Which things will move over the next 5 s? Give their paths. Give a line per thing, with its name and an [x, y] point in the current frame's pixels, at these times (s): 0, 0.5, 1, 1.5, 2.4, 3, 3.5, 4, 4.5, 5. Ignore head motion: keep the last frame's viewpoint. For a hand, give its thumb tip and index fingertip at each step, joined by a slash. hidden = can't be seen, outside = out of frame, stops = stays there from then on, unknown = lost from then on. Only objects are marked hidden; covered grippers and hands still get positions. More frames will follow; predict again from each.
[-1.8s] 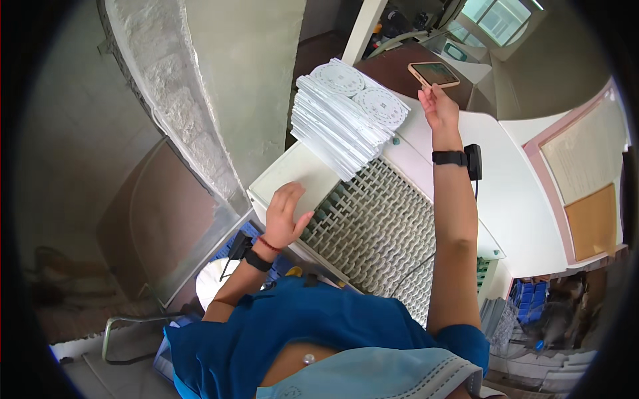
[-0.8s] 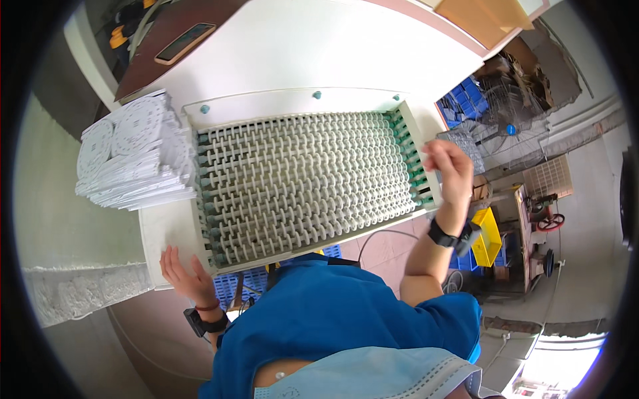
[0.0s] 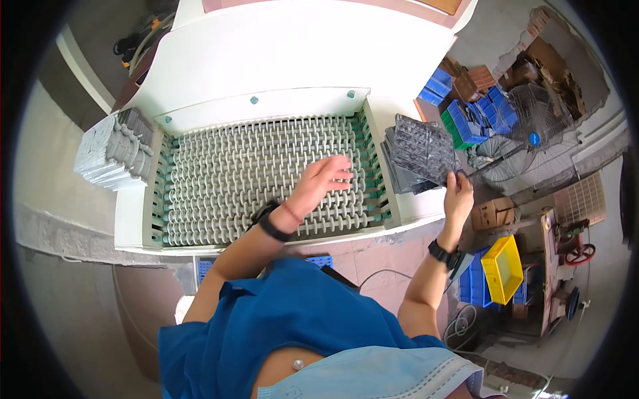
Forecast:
stack of dark circuit boards: [423, 149] [427, 153] [368, 190] [208, 252] [181, 247] [184, 222] [187, 221] [180, 231] [190, 225] [187, 241]
dark circuit board: hidden hidden hidden hidden [204, 168] [204, 168] [204, 168] [192, 154] [178, 154] [178, 154]
dark circuit board: hidden hidden hidden hidden hidden [197, 168] [192, 154] stops
dark circuit board: hidden hidden hidden hidden hidden hidden [261, 140] [224, 146] stops
left hand: [334, 162]/[346, 165] [398, 140]/[407, 155] [324, 197]/[339, 191] [171, 266]/[181, 259] [152, 259]/[159, 252] [149, 227]/[162, 222] [152, 227]/[163, 222] [148, 241]/[155, 234] [154, 235]/[164, 232] [152, 250]/[162, 245]
right hand: [452, 175]/[460, 176] [454, 186]/[457, 183] [402, 228]/[410, 211] [234, 262]/[234, 255] [205, 200]/[209, 201] [268, 166]/[272, 168] [282, 147]/[290, 143] [199, 173]/[195, 167] [209, 222]/[212, 224] [203, 199]/[206, 201]

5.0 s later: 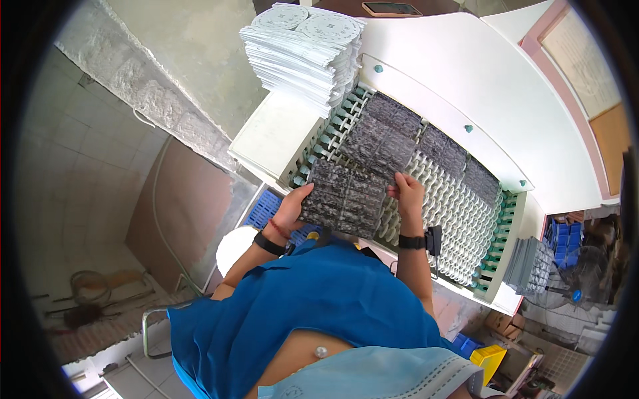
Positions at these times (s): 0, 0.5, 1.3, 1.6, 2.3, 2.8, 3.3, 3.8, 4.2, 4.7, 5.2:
stack of dark circuit boards: [344, 199] [351, 180] [375, 188] [363, 193] [371, 179] hidden hidden hidden hidden hidden hidden
dark circuit board: [378, 146] [396, 132] [396, 132] [396, 132] [396, 132] [396, 132] [396, 132] [396, 132] [396, 132] [396, 132] hidden
dark circuit board: hidden [393, 183] [454, 173] [454, 173] [454, 173] [454, 173] [454, 173] [454, 173] [454, 173] [454, 173] hidden
dark circuit board: hidden hidden [452, 189] [469, 200] [489, 188] [489, 188] [489, 188] [489, 188] [489, 188] [489, 188] hidden
dark circuit board: hidden hidden hidden hidden [366, 177] [368, 165] [376, 143] stops
dark circuit board: hidden hidden hidden hidden [415, 212] [422, 205] [425, 193] [429, 175] stops
dark circuit board: hidden hidden hidden hidden hidden [462, 236] [473, 213] stops
stack of dark circuit boards: hidden hidden hidden hidden hidden hidden [539, 263] [538, 259] [537, 263] [531, 274] [358, 203]
left hand: [309, 186]/[324, 188] [322, 173]/[330, 174] [345, 174]/[357, 178] [330, 175]/[345, 180] [354, 170]/[343, 153] [366, 194]/[375, 172] [410, 233]/[423, 215] [425, 239]/[435, 215] [441, 254]/[450, 231] [428, 262]/[438, 241] [285, 239]/[281, 221]
right hand: [400, 177]/[396, 179] [416, 202]/[413, 204] [468, 218]/[464, 219] [480, 223]/[482, 224] [438, 236]/[438, 239] [469, 256]/[472, 256] [523, 290]/[525, 292] [541, 286]/[538, 289] [538, 294]/[535, 293] [528, 301]/[526, 297] [392, 244]/[387, 237]

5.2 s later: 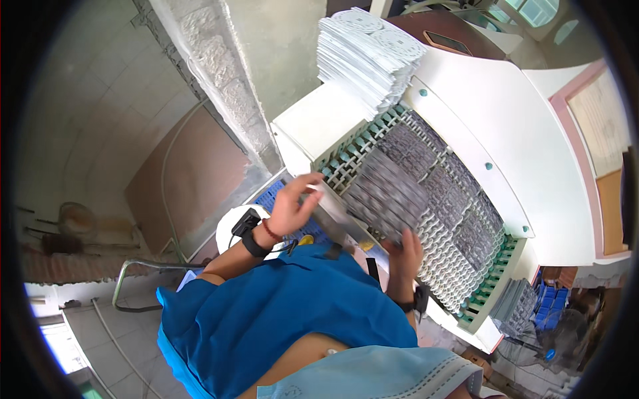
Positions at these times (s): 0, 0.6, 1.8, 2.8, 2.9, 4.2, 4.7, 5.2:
stack of dark circuit boards: [384, 195] [314, 126] [318, 122] [318, 122] [318, 122] [322, 131] [320, 122] [320, 122]
dark circuit board: hidden hidden [380, 178] [396, 161] [398, 161] [418, 137] stops
dark circuit board: hidden hidden hidden [474, 241] [476, 241] [485, 220] stops
dark circuit board: hidden hidden hidden hidden hidden hidden [385, 181] [390, 167]
left hand: [322, 198]/[322, 181] [281, 139]/[271, 122] [302, 186]/[298, 168] [404, 206]/[405, 178] [404, 205]/[404, 178] [290, 146]/[273, 131] [331, 205]/[326, 185] [373, 206]/[373, 187]
right hand: [410, 234]/[406, 228] [340, 145]/[346, 146] [398, 203]/[395, 210] [473, 255]/[479, 254] [468, 250]/[477, 248] [339, 153]/[343, 158] [404, 211]/[401, 212] [417, 211]/[415, 218]

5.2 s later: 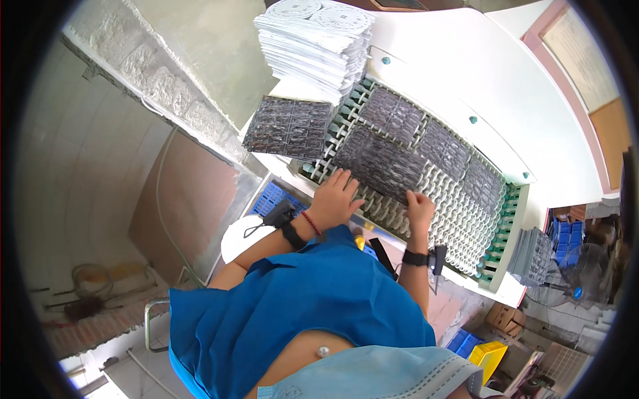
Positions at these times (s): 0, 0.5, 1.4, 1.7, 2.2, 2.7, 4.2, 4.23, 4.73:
dark circuit board: [367, 158] [374, 147] [379, 138] [381, 132] [400, 107] stops
dark circuit board: hidden [437, 172] [437, 172] [437, 172] [437, 172] [434, 153] [449, 141] stops
dark circuit board: hidden [473, 212] [476, 195] stops
dark circuit board: hidden hidden hidden hidden [352, 179] [350, 176] [376, 149] [378, 148] [388, 147]
dark circuit board: hidden hidden hidden hidden hidden hidden [422, 180] [422, 180] [443, 180]
dark circuit board: hidden hidden hidden hidden hidden hidden [457, 209] [461, 212] [473, 208]
left hand: [360, 203]/[355, 183] [375, 177]/[368, 150] [352, 212]/[351, 190] [339, 218]/[340, 197] [344, 218]/[352, 193] [340, 222]/[343, 195] [375, 195]/[373, 166] [376, 194]/[374, 165] [394, 189]/[388, 159]
right hand: [409, 193]/[408, 200] [485, 236]/[487, 236] [383, 161]/[388, 158] [380, 162]/[381, 152] [369, 210]/[368, 202] [416, 171]/[428, 165] [475, 233]/[473, 234] [477, 235]/[476, 237] [433, 204]/[446, 197]

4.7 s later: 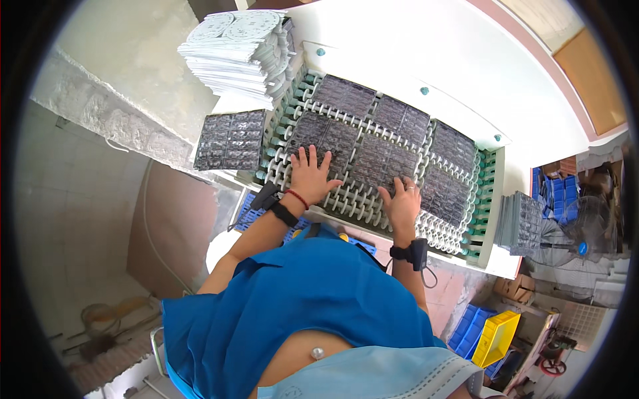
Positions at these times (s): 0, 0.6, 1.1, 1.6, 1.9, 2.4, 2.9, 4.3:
dark circuit board: [323, 142] [296, 134] stops
dark circuit board: [383, 165] [357, 169] [231, 199] stops
dark circuit board: hidden hidden hidden hidden hidden [272, 169] [299, 163] [286, 121]
left hand: [338, 183]/[327, 153] [299, 211]/[287, 176] [194, 183]/[178, 178] [193, 183]/[174, 176] [200, 186]/[179, 178] [209, 206]/[190, 190] [297, 220]/[295, 195] [199, 180]/[179, 174]
right hand: [385, 191]/[399, 181] [367, 182]/[383, 179] [237, 169]/[246, 169] [239, 169]/[247, 170] [246, 170]/[255, 169] [309, 192]/[309, 193] [360, 195]/[361, 197] [251, 166]/[259, 164]

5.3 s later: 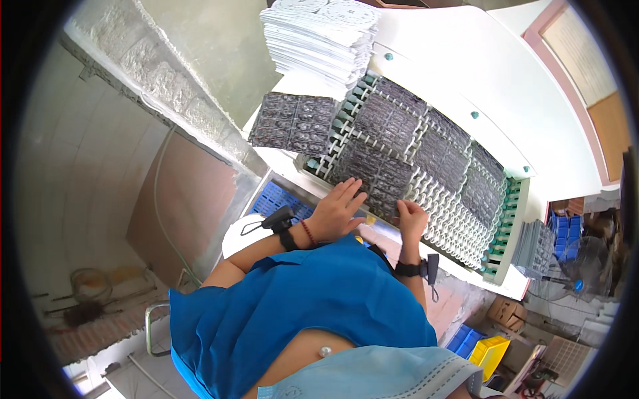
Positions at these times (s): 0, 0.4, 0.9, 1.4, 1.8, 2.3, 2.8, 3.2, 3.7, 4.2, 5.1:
stack of dark circuit boards: [293, 123] [293, 123] [293, 123] [294, 133] [293, 119] [296, 125] [285, 134] [319, 162] [389, 193] hidden hidden
dark circuit board: [371, 178] [371, 164] [373, 148] stops
dark circuit board: hidden [428, 198] [431, 174] stops
dark circuit board: hidden hidden hidden hidden [449, 198] [473, 212] [478, 203] stops
dark circuit board: hidden hidden hidden hidden hidden hidden hidden hidden hidden [383, 159] [402, 148]
dark circuit board: hidden hidden hidden hidden hidden hidden hidden hidden hidden [458, 221] [487, 218]
left hand: [361, 221]/[363, 197] [370, 206]/[377, 179] [353, 208]/[356, 177] [272, 160]/[250, 147] [271, 144]/[253, 130] [282, 153]/[258, 138] [265, 166]/[240, 154] [270, 179]/[282, 182] [360, 186]/[358, 188] [366, 174]/[361, 152] [398, 180]/[396, 156]
right hand: [402, 203]/[401, 203] [433, 224]/[445, 218] [393, 201]/[403, 194] [332, 158]/[334, 163] [465, 228]/[463, 229] [452, 209]/[454, 210] [324, 148]/[326, 151] [360, 182]/[359, 182] [418, 220]/[415, 221] [475, 242]/[473, 242] [552, 262]/[551, 264]

